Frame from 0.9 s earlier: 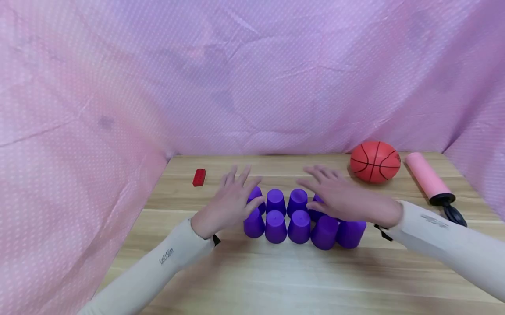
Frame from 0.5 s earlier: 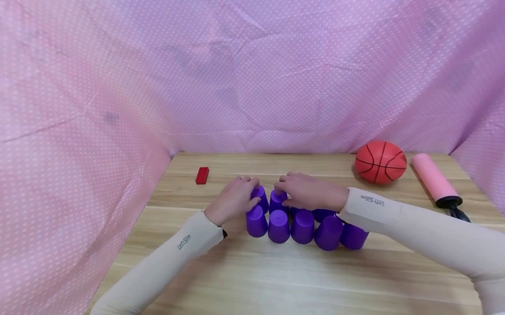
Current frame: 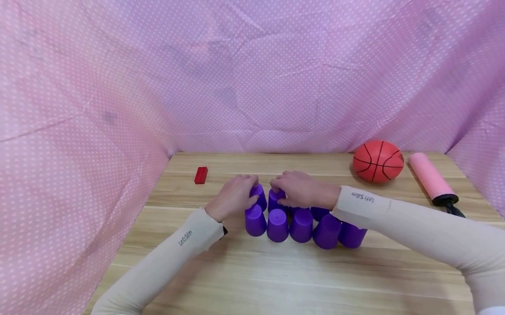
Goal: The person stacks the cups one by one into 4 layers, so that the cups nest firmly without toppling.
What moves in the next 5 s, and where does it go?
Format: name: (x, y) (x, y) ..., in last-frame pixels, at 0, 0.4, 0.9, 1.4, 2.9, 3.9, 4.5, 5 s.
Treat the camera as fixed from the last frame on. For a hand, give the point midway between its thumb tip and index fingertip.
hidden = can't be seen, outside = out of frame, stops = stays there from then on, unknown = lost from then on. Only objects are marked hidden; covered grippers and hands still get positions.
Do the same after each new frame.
purple plastic cup: (258, 196) (261, 171) (267, 169) (267, 169) (278, 162) stops
purple plastic cup: (276, 199) (285, 168) (285, 168) (284, 170) (295, 165) stops
purple plastic cup: (300, 200) (300, 200) (300, 200) (300, 200) (303, 202) (307, 170) stops
purple plastic cup: (320, 213) (320, 213) (320, 213) (320, 213) (328, 205) (337, 167) (327, 168) (328, 170)
left hand: (255, 193) (258, 166) (264, 162) (265, 162) (306, 201) (310, 162) (310, 159) (275, 175)
right hand: (277, 199) (287, 163) (286, 161) (285, 163) (328, 204) (337, 163) (329, 163) (356, 189)

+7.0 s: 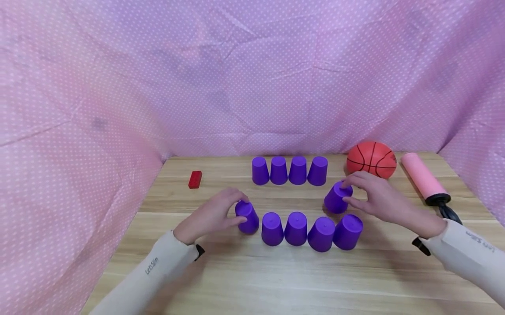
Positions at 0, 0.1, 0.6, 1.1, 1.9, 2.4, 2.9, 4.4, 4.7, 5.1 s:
purple plastic cup: (338, 198) (336, 192) (319, 153) (313, 150) stops
purple plastic cup: (247, 218) (246, 208) (257, 157) (271, 151) stops
purple plastic cup: (272, 228) (272, 228) (272, 228) (272, 228) (272, 228) (272, 228) (273, 229) (252, 137) (261, 126) (272, 122)
purple plastic cup: (296, 228) (296, 228) (296, 228) (296, 228) (296, 228) (296, 228) (296, 230) (297, 151) (292, 147) (290, 150)
left hand: (244, 214) (243, 204) (257, 151) (271, 140) (264, 150) (273, 210) (273, 225) (247, 129) (257, 115) (270, 109)
right hand: (345, 196) (343, 190) (323, 149) (313, 143) (318, 152) (299, 216) (300, 229) (303, 147) (297, 143) (295, 143)

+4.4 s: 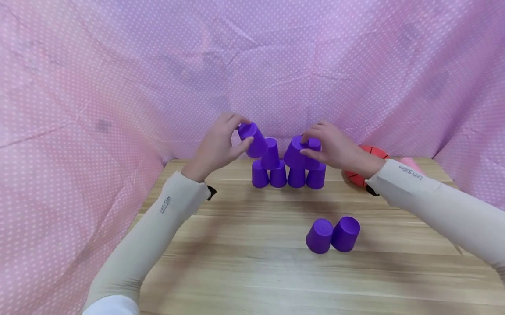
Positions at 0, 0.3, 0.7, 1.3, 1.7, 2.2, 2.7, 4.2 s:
purple plastic cup: (253, 140) (261, 129) (272, 125) (278, 129) stops
left hand: (249, 132) (258, 119) (271, 114) (279, 116) (280, 118) (282, 144) (301, 198) (324, 234)
right hand: (302, 149) (296, 146) (294, 146) (292, 145) (293, 145) (312, 153) (338, 190) (352, 234)

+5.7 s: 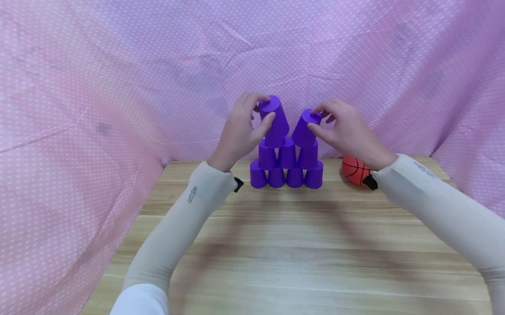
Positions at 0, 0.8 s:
purple plastic cup: (274, 116) (287, 98)
left hand: (270, 107) (287, 82)
right hand: (311, 121) (301, 113)

